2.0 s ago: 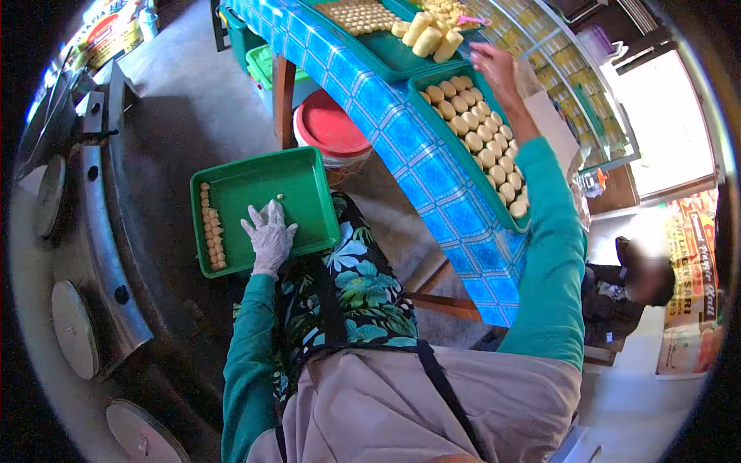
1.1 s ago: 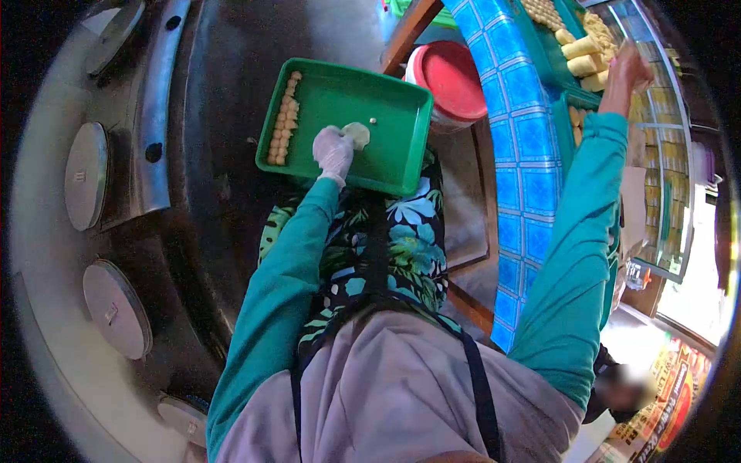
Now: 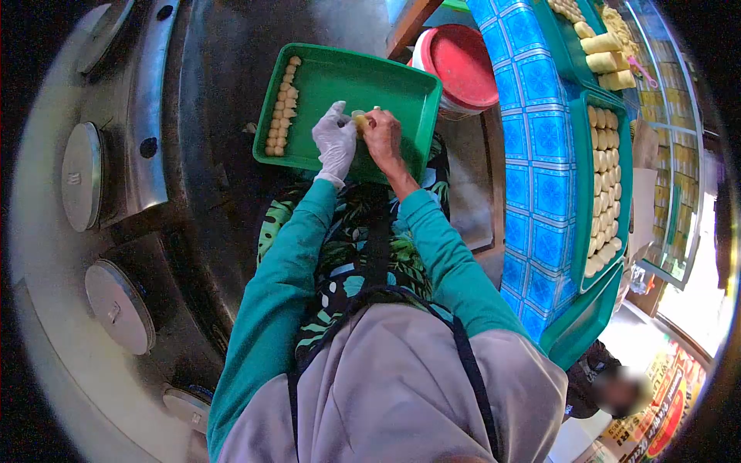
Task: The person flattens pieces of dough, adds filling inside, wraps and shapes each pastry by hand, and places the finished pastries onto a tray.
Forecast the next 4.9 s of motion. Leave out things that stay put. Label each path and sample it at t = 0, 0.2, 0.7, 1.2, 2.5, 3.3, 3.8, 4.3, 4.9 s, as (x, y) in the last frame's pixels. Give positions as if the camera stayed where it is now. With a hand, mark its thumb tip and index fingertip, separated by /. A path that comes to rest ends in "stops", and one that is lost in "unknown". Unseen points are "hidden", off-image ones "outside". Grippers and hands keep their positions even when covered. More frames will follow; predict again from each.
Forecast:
pale dough wrapper for a round pastry: (359, 124) (366, 122) (361, 122) (365, 131) (374, 166) (382, 164) (383, 163) (380, 167) (378, 169)
left hand: (350, 119)/(343, 103) (356, 117)/(354, 105) (350, 125)/(350, 122) (357, 120)/(363, 116) (379, 151)/(366, 133) (390, 157)/(393, 146) (376, 155)/(389, 153) (378, 157)/(384, 150) (374, 153)/(378, 146)
right hand: (363, 122)/(365, 117) (359, 123)/(363, 119) (367, 120)/(367, 117) (376, 124)/(375, 121) (391, 167)/(386, 148) (378, 181)/(394, 143) (404, 140)/(374, 138) (390, 156)/(384, 152) (388, 170)/(388, 159)

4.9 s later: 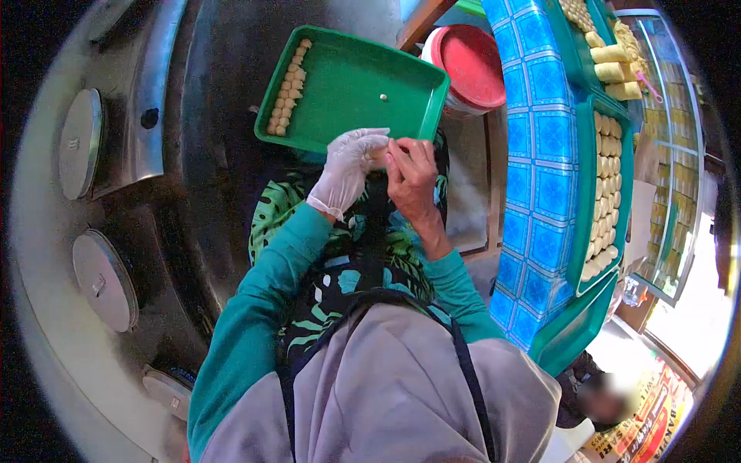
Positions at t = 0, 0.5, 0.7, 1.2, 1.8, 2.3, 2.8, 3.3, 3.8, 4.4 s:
pale dough wrapper for a round pastry: (381, 154) (390, 156) (390, 156) (390, 154) (362, 136) (355, 135) (363, 147) (376, 138) (389, 139) (392, 149)
small dough scrap: hidden hidden hidden hidden (405, 118) (405, 107) (404, 98) stops
left hand: (379, 138)/(382, 131) (392, 142)/(394, 140) (390, 138)/(391, 137) (392, 140)/(395, 135) (357, 128)/(365, 123) (353, 129)/(358, 119) (357, 130)/(363, 127) (349, 117)/(373, 105) (378, 135)/(387, 121) (382, 133)/(397, 127)
right hand: (391, 155)/(392, 144) (398, 152)/(398, 139) (396, 153)/(396, 139) (400, 147)/(400, 140) (415, 109)/(404, 116) (398, 99)/(399, 90) (371, 134)/(368, 125) (418, 120)/(397, 95) (375, 153)/(398, 120) (380, 156)/(416, 110)

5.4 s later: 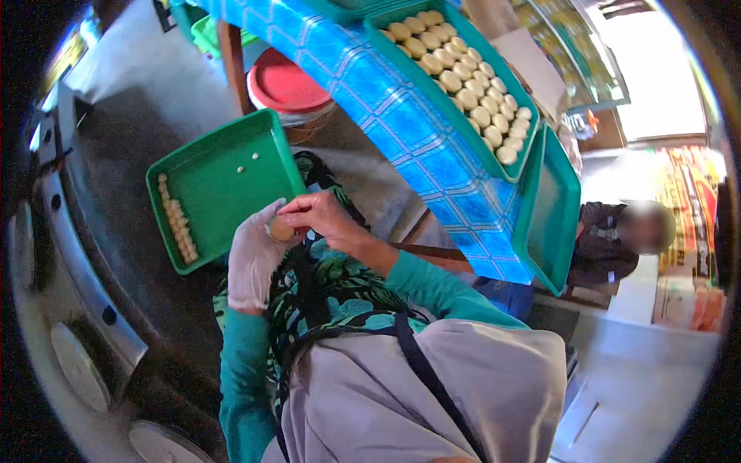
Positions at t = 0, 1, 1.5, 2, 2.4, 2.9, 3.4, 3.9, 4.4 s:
pale dough wrapper for a round pastry: (281, 228) outside (548, 210) hidden hidden hidden hidden hidden hidden
pale dough piece: (162, 178) (162, 178) (162, 178) (162, 178) (162, 178) (162, 178) (186, 184) (215, 192) (217, 206)
left hand: (277, 213)/(286, 205) (171, 237)/(191, 215) (173, 250)/(189, 229) (188, 238)/(206, 218) (172, 254)/(186, 238) (169, 265)/(176, 252) (166, 293)/(170, 280) (220, 222)/(203, 200) (223, 236)/(221, 230)
right hand: (285, 217)/(282, 215) outside (553, 203)/(549, 197) (550, 238)/(550, 234) (564, 257)/(564, 255) (333, 199)/(328, 179) (156, 180)/(165, 177) (218, 195)/(210, 183) (197, 183)/(174, 180)

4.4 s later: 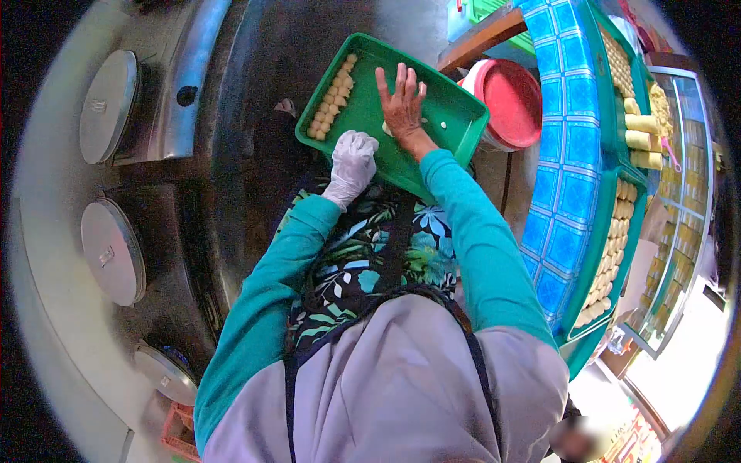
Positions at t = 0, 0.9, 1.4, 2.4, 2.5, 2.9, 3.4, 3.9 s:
left hand: (369, 154)/(375, 151) (366, 158)/(372, 149) (392, 158)/(388, 128) (405, 155)/(401, 126) (400, 148)/(400, 118) (401, 155)/(399, 119) (403, 154)/(396, 120) (397, 162)/(388, 128)
right hand: (390, 94)/(380, 71) (382, 86)/(370, 65) (418, 154)/(400, 133) (649, 97)/(652, 83) (644, 103)/(647, 88) (652, 118)/(648, 101) (666, 77)/(671, 62) (429, 109)/(437, 87)

